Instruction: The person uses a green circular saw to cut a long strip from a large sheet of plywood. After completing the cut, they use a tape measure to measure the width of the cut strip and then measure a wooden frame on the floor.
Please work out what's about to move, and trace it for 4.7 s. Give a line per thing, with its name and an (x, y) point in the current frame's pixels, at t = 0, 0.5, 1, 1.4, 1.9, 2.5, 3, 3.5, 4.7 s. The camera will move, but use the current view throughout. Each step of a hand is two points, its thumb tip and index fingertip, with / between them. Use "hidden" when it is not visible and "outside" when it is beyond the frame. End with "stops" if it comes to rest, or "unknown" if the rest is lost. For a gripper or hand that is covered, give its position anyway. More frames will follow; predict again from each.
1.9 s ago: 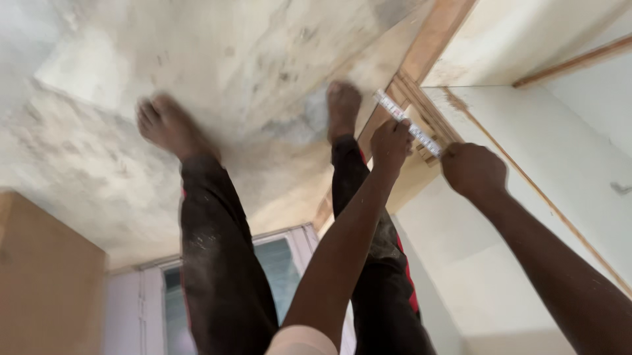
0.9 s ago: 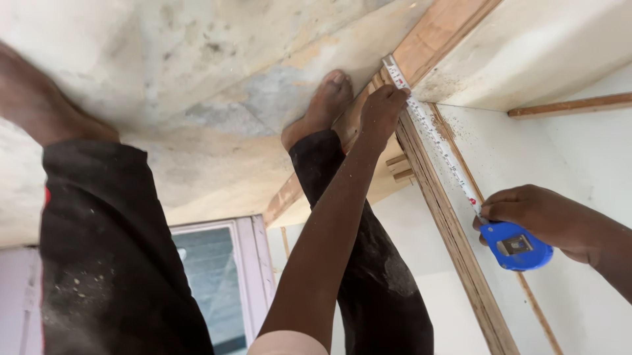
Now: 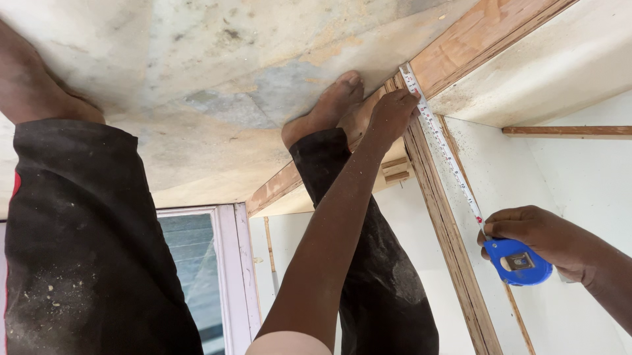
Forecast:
blue tape measure with white blade: (475, 210) (474, 210) (475, 209) (476, 210) (393, 181) (382, 215) (389, 199) (390, 198) outside
left hand: (417, 95)/(421, 105) (416, 95)/(420, 104) (419, 97)/(418, 109) (421, 106)/(420, 99) (351, 114)/(359, 106) (370, 156)/(369, 167) (376, 157)/(379, 167) (379, 158)/(381, 170) outside
right hand: (483, 226)/(483, 240) (483, 227)/(483, 239) (484, 226)/(484, 238) (484, 226)/(483, 237) (442, 243)/(442, 249) (388, 248)/(390, 253) (403, 242)/(410, 256) (403, 245)/(408, 255) outside

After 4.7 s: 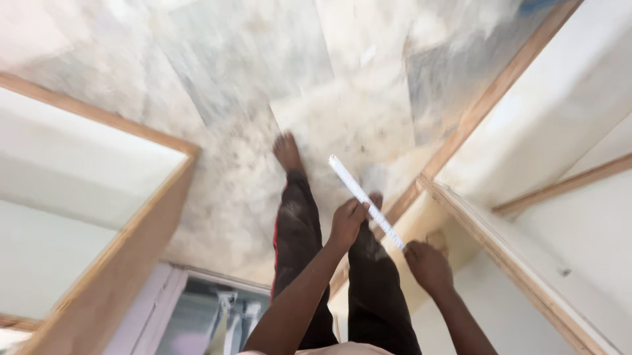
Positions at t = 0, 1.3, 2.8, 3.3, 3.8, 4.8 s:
blue tape measure with white blade: (383, 223) outside outside outside outside outside
left hand: (366, 204)/(369, 210) outside outside outside outside outside
right hand: (405, 250)/(408, 251) outside outside outside outside outside

